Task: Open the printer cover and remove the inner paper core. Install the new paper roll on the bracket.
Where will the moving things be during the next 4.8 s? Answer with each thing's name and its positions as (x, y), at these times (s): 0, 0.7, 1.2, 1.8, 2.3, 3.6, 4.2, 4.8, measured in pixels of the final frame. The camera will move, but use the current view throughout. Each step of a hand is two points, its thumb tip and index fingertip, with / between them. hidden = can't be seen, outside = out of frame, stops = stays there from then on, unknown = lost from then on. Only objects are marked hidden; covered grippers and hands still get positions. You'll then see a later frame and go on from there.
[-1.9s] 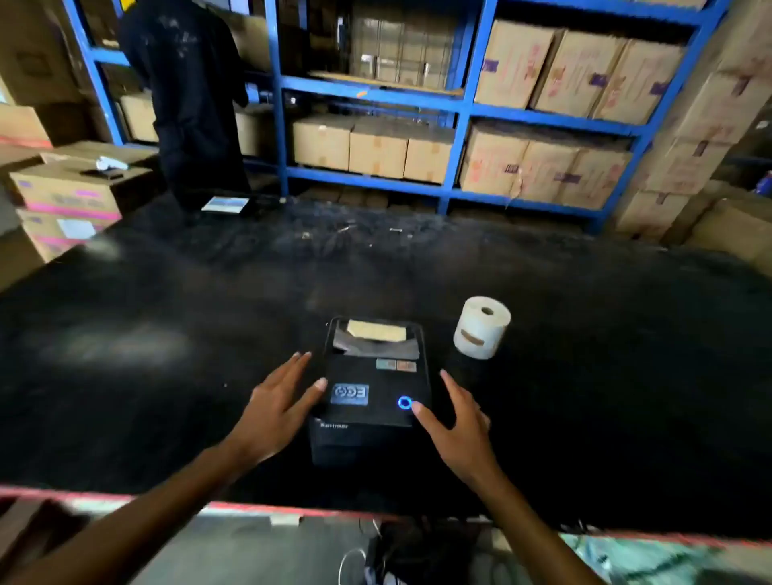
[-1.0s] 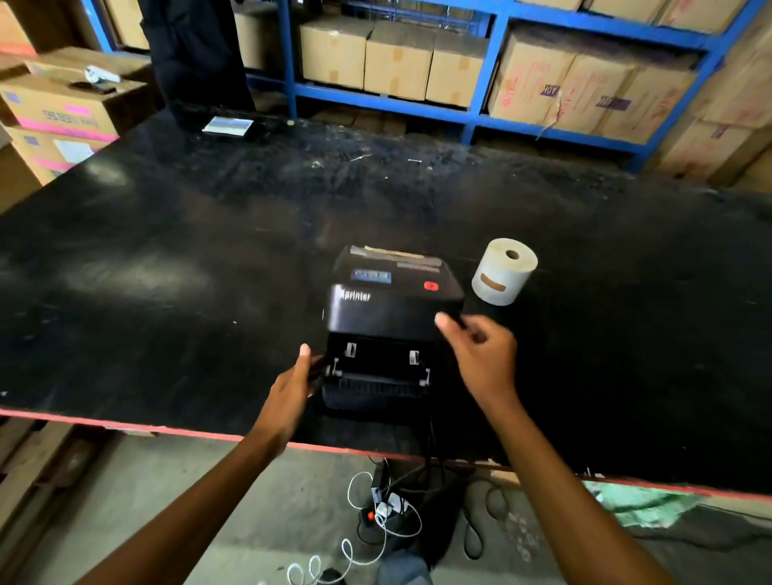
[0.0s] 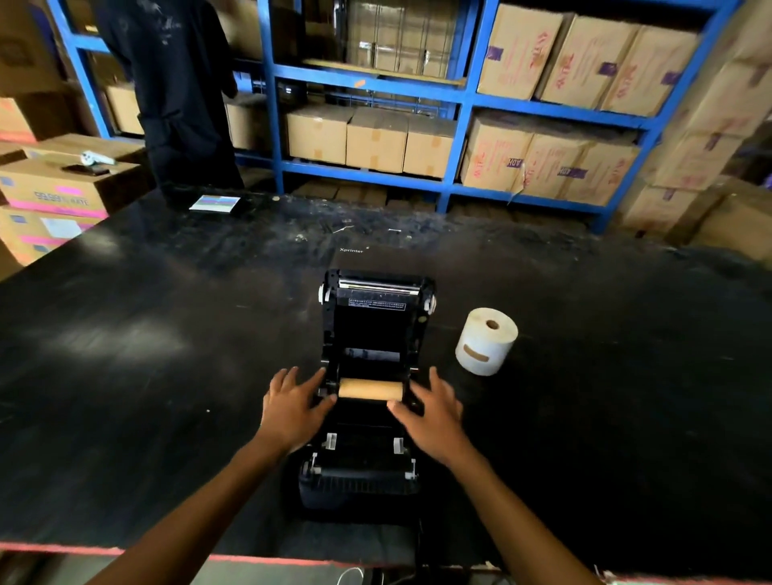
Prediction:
white paper roll: (486, 341) (486, 341) (486, 341) (486, 341) (486, 341) (514, 354) (548, 378) (520, 402)
brown cardboard core: (370, 390) (468, 401) (556, 415) (515, 398) (501, 421) (582, 418) stops
black roll spindle: (405, 392) (504, 403) (550, 415) (549, 407) (522, 445) (628, 428) stops
black spindle end disc: (335, 387) (428, 390) (473, 396) (471, 399) (470, 402) hidden hidden hidden
small brown tape strip: (475, 353) (475, 353) (475, 353) (475, 353) (475, 353) (512, 348) (556, 383) (579, 440)
left hand: (332, 391)/(320, 363) (434, 408)/(430, 386) (470, 406)/(470, 388) (480, 400)/(477, 399) (475, 435)/(465, 426) (507, 333)/(506, 346) (553, 360)/(546, 372) (512, 378)/(509, 386)
right hand: (390, 398)/(406, 375) (491, 406)/(499, 391) (585, 422)/(584, 411) (565, 411)/(563, 406) (533, 435)/(532, 429) (536, 345)/(529, 344) (560, 366)/(563, 369) (579, 442)/(586, 439)

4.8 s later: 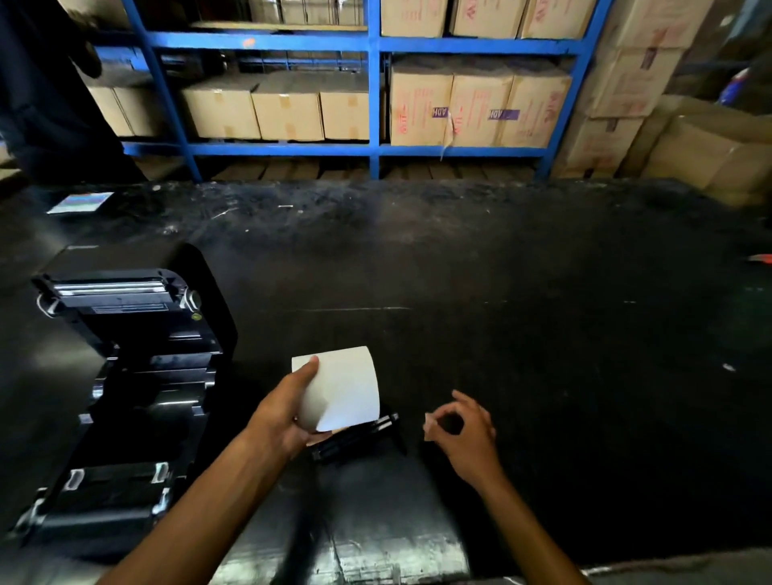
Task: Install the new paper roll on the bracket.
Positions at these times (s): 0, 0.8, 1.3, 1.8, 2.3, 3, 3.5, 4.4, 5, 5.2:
white paper roll: (338, 388) (323, 405) (325, 414) (303, 420) (311, 423) (318, 429) (319, 427) (320, 418) (289, 398) (282, 384)
black roll spindle: (358, 437) (358, 437) (358, 437) (358, 437) (358, 437) (358, 437) (358, 437) (358, 437) (336, 434) (364, 362)
left hand: (325, 362)/(323, 372) (307, 381)/(308, 391) (309, 389)/(310, 399) (286, 395)/(286, 406) (297, 396)/(295, 407) (300, 402)/(303, 416) (303, 399)/(303, 413) (304, 391)/(306, 402) (263, 377)/(268, 385) (247, 366)/(255, 370)
right hand: (425, 424)/(433, 420) (430, 442)/(440, 435) (418, 422)/(434, 431) (413, 463)/(421, 450) (413, 471)/(437, 480) (412, 451)/(434, 462) (411, 447)/(436, 456) (426, 462)/(429, 440) (393, 403)/(399, 402) (433, 343)/(436, 342)

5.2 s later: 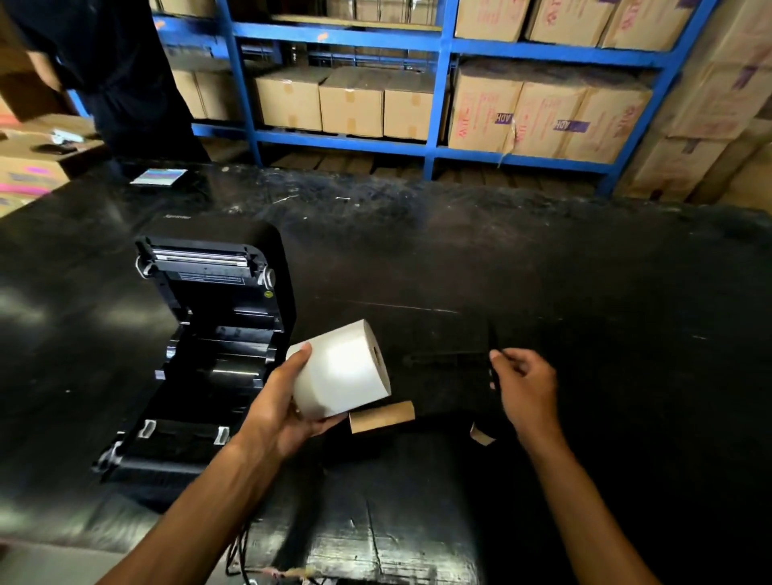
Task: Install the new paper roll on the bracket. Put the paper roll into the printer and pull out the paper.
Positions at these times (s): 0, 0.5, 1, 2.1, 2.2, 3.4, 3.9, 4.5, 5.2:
white paper roll: (340, 370) (351, 354) (384, 344) (421, 326) (421, 327) (372, 350) (260, 345) (189, 358) (198, 371)
black roll spindle: (452, 359) (428, 343) (330, 335) (382, 313) (382, 313) hidden hidden hidden hidden
black spindle end disc: hidden hidden hidden (360, 375) (355, 368) (329, 347) hidden hidden hidden
left hand: (313, 347)/(318, 352) (330, 339)/(331, 347) (367, 343)/(345, 321) (359, 384)/(352, 370) (356, 380)/(351, 371) (322, 351)/(346, 335) (226, 340)/(242, 337) (159, 362)/(173, 352) (167, 381)/(175, 365)
right hand: (492, 352)/(495, 350) (451, 343)/(460, 331) (432, 318)/(419, 311) (451, 305)/(438, 309) (451, 307)/(437, 310) (396, 331)/(394, 323) (277, 334)/(301, 309) (203, 360)/(239, 330) (208, 377)/(245, 352)

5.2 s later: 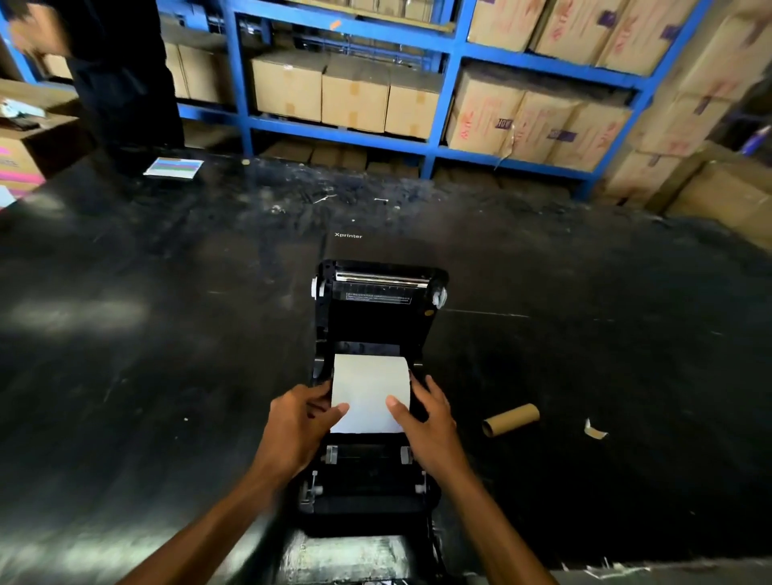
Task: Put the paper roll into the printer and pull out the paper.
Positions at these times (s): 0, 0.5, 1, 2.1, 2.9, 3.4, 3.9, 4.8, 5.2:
left hand: (347, 404)/(343, 387) (344, 420)/(334, 417) (337, 428)/(328, 410) (333, 432)/(328, 399) (330, 435)/(324, 425) (329, 438)/(323, 426) (334, 432)/(323, 422) stops
right hand: (388, 398)/(403, 369) (399, 413)/(407, 434) (405, 423)/(404, 442) (403, 436)/(400, 444) (395, 439)/(403, 443) (396, 437)/(397, 442) (399, 438)/(399, 440) (395, 436)/(401, 447) (398, 437)/(399, 450)

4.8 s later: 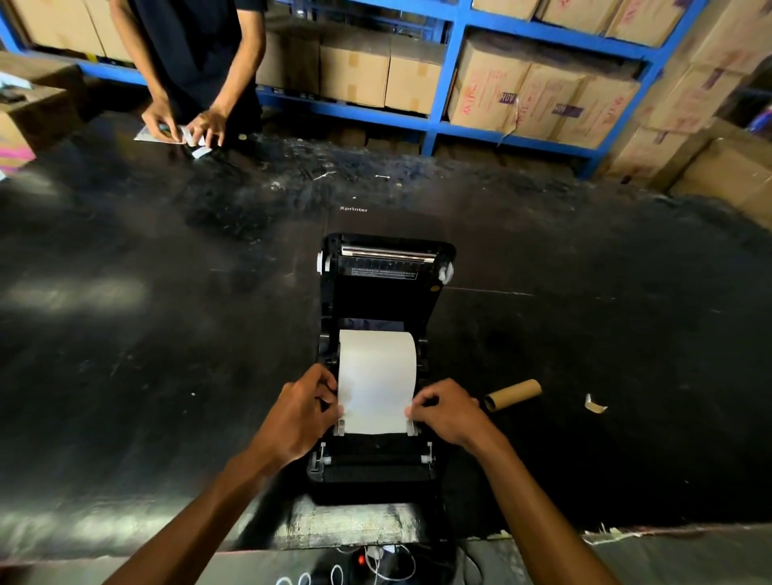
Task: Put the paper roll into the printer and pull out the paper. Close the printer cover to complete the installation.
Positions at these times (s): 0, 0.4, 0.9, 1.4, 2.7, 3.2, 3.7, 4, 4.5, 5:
black label printer cover: (385, 262) (385, 262) (385, 262) (385, 262) (385, 262) (385, 262) (385, 262) (385, 262) (380, 255) (391, 317)
white paper roll: (376, 374) (377, 374) (377, 375) (377, 375) (379, 378) (383, 385) (388, 402) (389, 406) (388, 398) (388, 398)
left hand: (340, 405)/(333, 394) (340, 408)/(333, 394) (339, 407)/(332, 394) (339, 398)/(328, 389) (354, 451)/(343, 430) (350, 495)/(345, 496) (346, 559)/(341, 558) (339, 564)/(337, 562) (313, 447)/(327, 481) (289, 435)/(303, 451)
right hand: (401, 409)/(407, 420) (404, 411)/(405, 423) (402, 406)/(404, 414) (406, 408)/(405, 418) (396, 458)/(393, 462) (399, 493)/(399, 502) (404, 554)/(408, 556) (407, 557)/(413, 551) (403, 269)/(418, 227) (435, 348)/(436, 347)

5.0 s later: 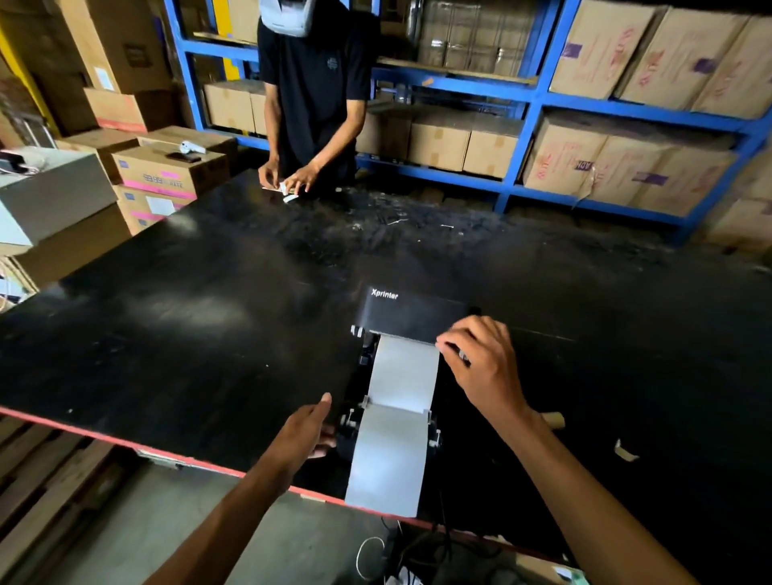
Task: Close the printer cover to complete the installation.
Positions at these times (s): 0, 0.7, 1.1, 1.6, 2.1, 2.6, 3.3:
black label printer cover: (416, 315) (402, 375) stops
left hand: (328, 392)/(336, 412) (353, 393)/(309, 394) (350, 399)/(346, 422) stops
right hand: (444, 337)/(445, 337) (441, 412)/(461, 383) (442, 420)/(435, 415) stops

